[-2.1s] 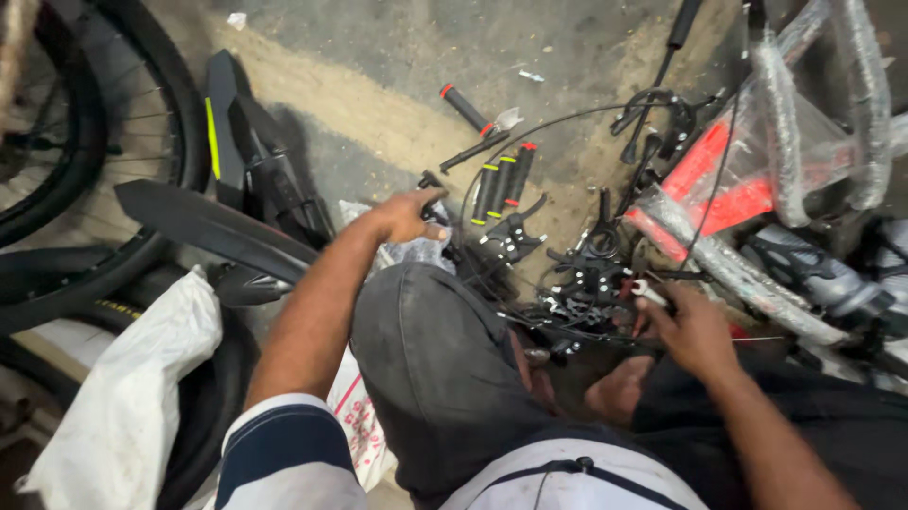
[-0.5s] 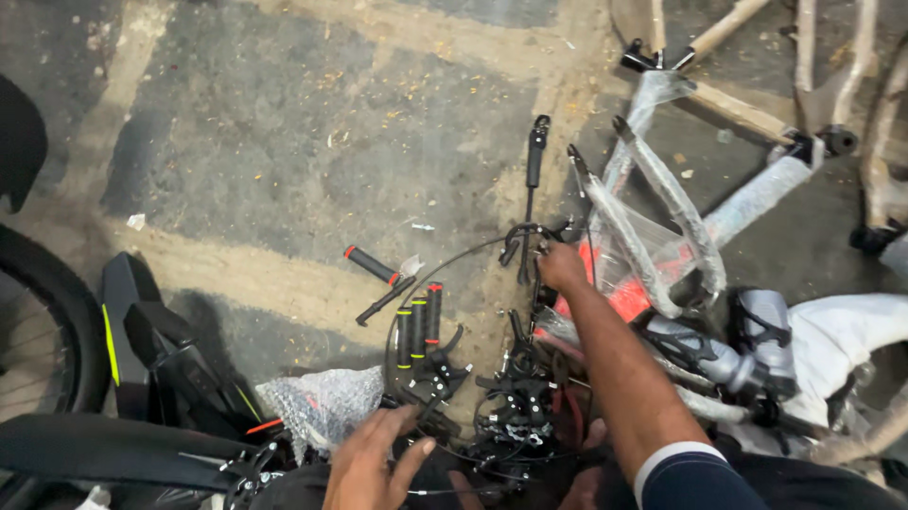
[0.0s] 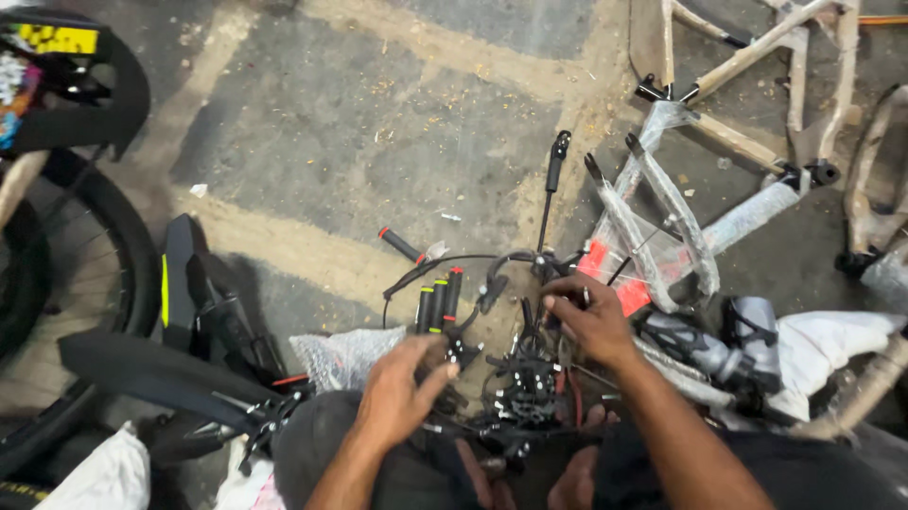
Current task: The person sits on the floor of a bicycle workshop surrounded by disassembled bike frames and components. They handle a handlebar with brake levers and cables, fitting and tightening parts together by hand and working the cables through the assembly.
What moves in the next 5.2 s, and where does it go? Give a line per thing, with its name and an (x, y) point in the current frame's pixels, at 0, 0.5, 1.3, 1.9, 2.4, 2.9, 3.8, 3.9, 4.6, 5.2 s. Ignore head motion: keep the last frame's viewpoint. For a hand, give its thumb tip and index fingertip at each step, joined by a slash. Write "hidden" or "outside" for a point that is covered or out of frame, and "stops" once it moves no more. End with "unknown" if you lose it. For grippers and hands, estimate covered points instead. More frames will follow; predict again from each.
small silver wrench: (585, 297) (627, 430) (604, 453) (601, 451) (610, 444) (604, 436) (600, 471) (598, 470) (566, 464) (584, 473)
black caliper brake: (514, 283) (525, 422) (539, 482) (541, 480) (545, 486) (546, 483) (533, 466) (531, 464) (533, 470) (534, 472)
left hand: (452, 367)/(439, 338) (474, 429)/(533, 404) outside/(570, 455) outside/(569, 457) outside/(573, 472) outside/(576, 469) outside/(558, 427) outside/(559, 426) outside/(559, 434) outside/(563, 433)
right hand: (542, 296)/(543, 285) (572, 445)/(577, 426) (607, 462)/(600, 440) (630, 476)/(600, 446) (614, 464)/(633, 463) (607, 456)/(631, 458) (614, 490)/(599, 463) (616, 487)/(599, 464) (567, 484)/(555, 466) (616, 505)/(587, 468)

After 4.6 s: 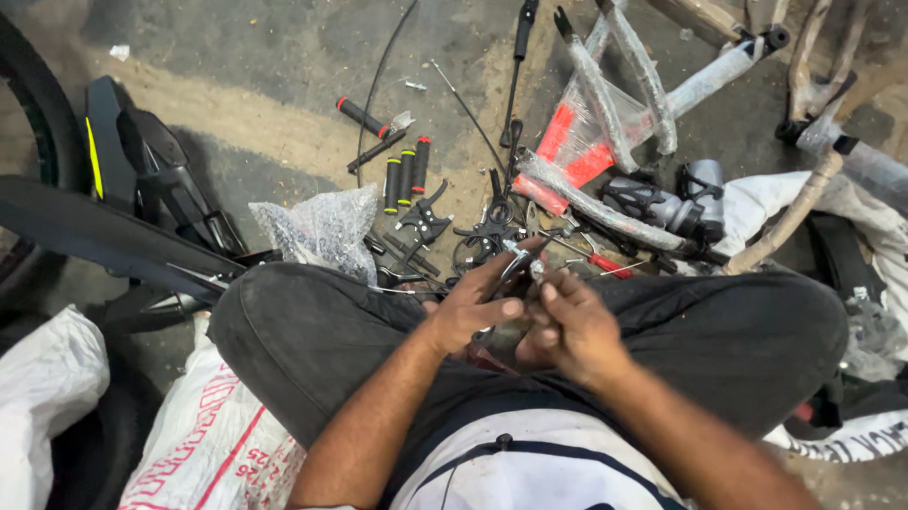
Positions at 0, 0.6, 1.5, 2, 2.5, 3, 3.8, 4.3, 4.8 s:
small silver wrench: (539, 279) (560, 258) (582, 264) (556, 254) (555, 262) (555, 269) (593, 255) (561, 241) (536, 291)
left hand: (513, 309)/(534, 246) (527, 309)/(538, 243) (481, 279)/(516, 223) (507, 300)/(523, 232) (513, 308)/(535, 245) (510, 304)/(540, 249) (434, 239)/(487, 212) (522, 296)/(513, 250) (514, 310)/(514, 260)
right hand: (540, 295)/(528, 284) (588, 282)/(563, 251) (560, 273)/(571, 285) (573, 269)/(571, 252) (575, 271)/(567, 254) (555, 275)/(565, 271) (578, 269)/(561, 253) (559, 264)/(561, 231) (540, 294)/(541, 287)

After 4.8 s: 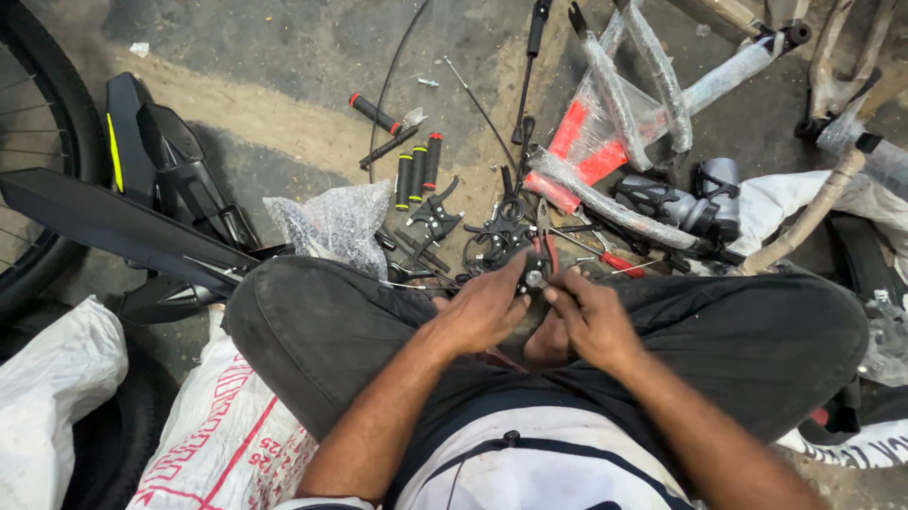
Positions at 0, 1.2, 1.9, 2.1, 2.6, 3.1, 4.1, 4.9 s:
small silver wrench: (546, 288) hidden (540, 284) (548, 283) (552, 265) (540, 270) (562, 256) (541, 256)
black caliper brake: (528, 279) (531, 288) (517, 286) (520, 284) (524, 263) (511, 270) (523, 267) (512, 274)
left hand: (524, 307)/(525, 257) (561, 291)/(563, 238) (526, 290)/(531, 260) (530, 294)/(529, 265) (534, 297)/(519, 241) (504, 247)/(527, 241) (516, 255)/(532, 249) (514, 249)/(526, 246)
right hand: (550, 291)/(552, 284) (554, 291)/(537, 268) (541, 296)/(537, 268) (545, 300)/(537, 267) (550, 278)/(559, 247) (538, 280)/(528, 254) (557, 271)/(557, 245) (547, 262)/(544, 253)

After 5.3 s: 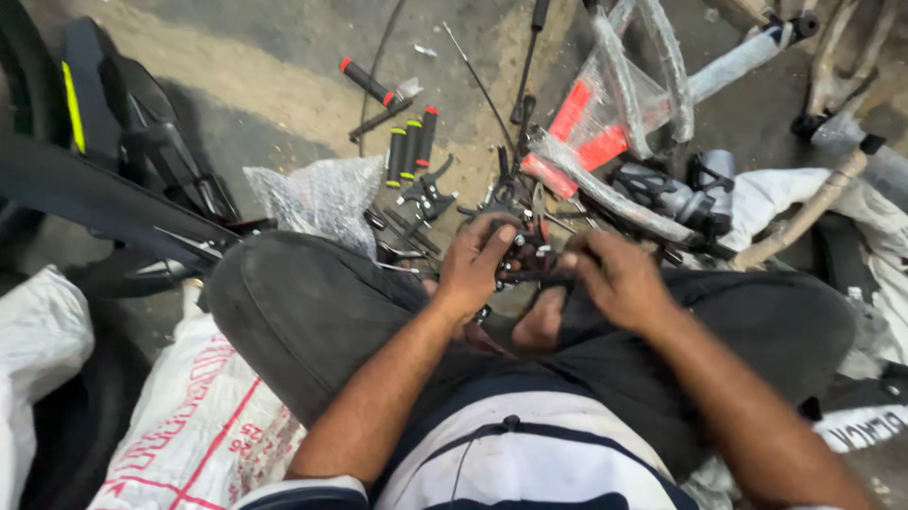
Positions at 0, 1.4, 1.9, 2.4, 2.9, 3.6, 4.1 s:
small silver wrench: (567, 258) (568, 255) (552, 244) (547, 265) (574, 256) (607, 233) (572, 269)
black caliper brake: (516, 255) (519, 242) (521, 257) (518, 265) (515, 253) (537, 240) (519, 228)
left hand: (510, 231)/(519, 225) (515, 221)/(521, 214) (525, 245)/(528, 236) (528, 248)/(531, 247) (470, 209)/(495, 217) (518, 245)/(519, 221) (518, 251)/(511, 232)
right hand: (570, 259)/(572, 251) (557, 249)/(554, 251) (556, 252)/(553, 230) (538, 267)/(551, 248) (564, 249)/(543, 265) (584, 225)/(563, 236) (546, 258)/(542, 236)

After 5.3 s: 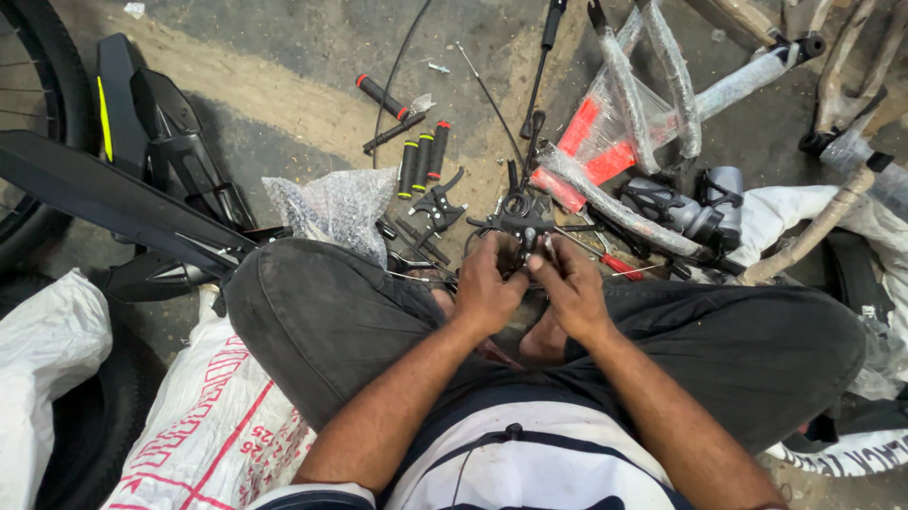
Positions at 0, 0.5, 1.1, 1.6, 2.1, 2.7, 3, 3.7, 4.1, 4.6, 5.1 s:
small silver wrench: (550, 252) (547, 252) (546, 256) (545, 260) (544, 267) (562, 299) (538, 295) (568, 277) (553, 288) (550, 281) (554, 263)
black caliper brake: (519, 241) (519, 241) (527, 251) (517, 245) (520, 269) (530, 307) (530, 287) (543, 291) (532, 308) (529, 278) (528, 272)
left hand: (528, 269)/(514, 248) (528, 268)/(515, 253) (519, 265)/(519, 233) (520, 249)/(518, 235) (536, 299)/(514, 246) (518, 325)/(522, 295) (539, 311)/(535, 265) (542, 322)/(559, 266) (531, 262)/(559, 270) (527, 255)/(546, 256) (522, 249)/(538, 247)
right hand: (533, 262)/(538, 257) (531, 260)/(542, 260) (587, 238)/(569, 243) (529, 270)/(529, 256) (547, 276)/(548, 269) (577, 314)/(582, 296) (545, 304)/(542, 278) (564, 286)/(566, 248) (556, 295)/(551, 261) (554, 279)/(548, 263) (577, 273)/(556, 247)

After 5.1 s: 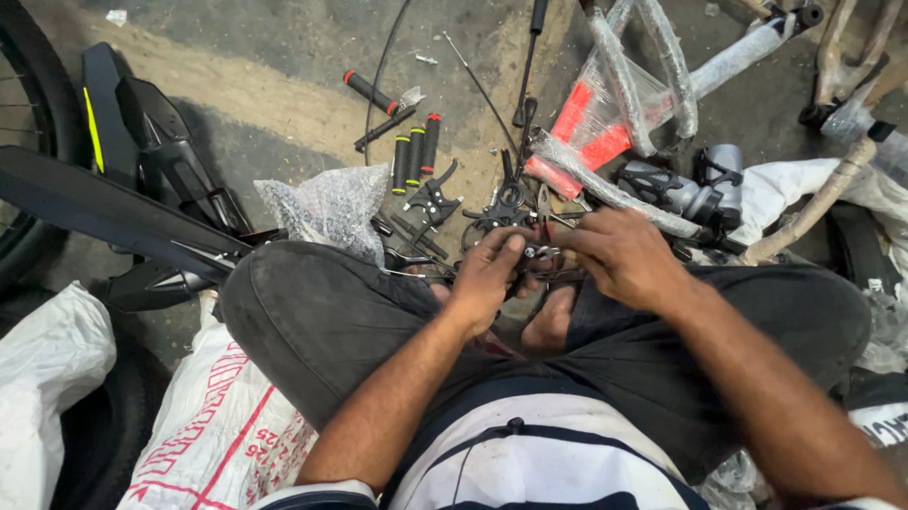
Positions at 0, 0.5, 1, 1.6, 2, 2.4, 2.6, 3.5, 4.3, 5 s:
black caliper brake: (525, 262) (519, 259) (518, 261) (515, 258) (511, 244) (520, 250) (522, 248) (544, 238) (548, 224) (550, 241)
left hand: (518, 239)/(534, 237) (514, 239)/(528, 235) (523, 244)/(533, 239) (518, 242)/(526, 236) (514, 227)/(522, 219) (521, 239)/(523, 226) (525, 236)/(527, 229) (533, 222)/(520, 220) (503, 179)/(522, 188) (542, 296)/(553, 207)
right hand: (574, 261)/(551, 236) (545, 249)/(549, 245) (568, 259)/(541, 237) (545, 248)/(557, 239) (556, 251)/(561, 243) (559, 247)/(557, 227) (546, 248)/(550, 225) (590, 212)/(565, 179) (567, 217)/(551, 241) (596, 216)/(569, 225)

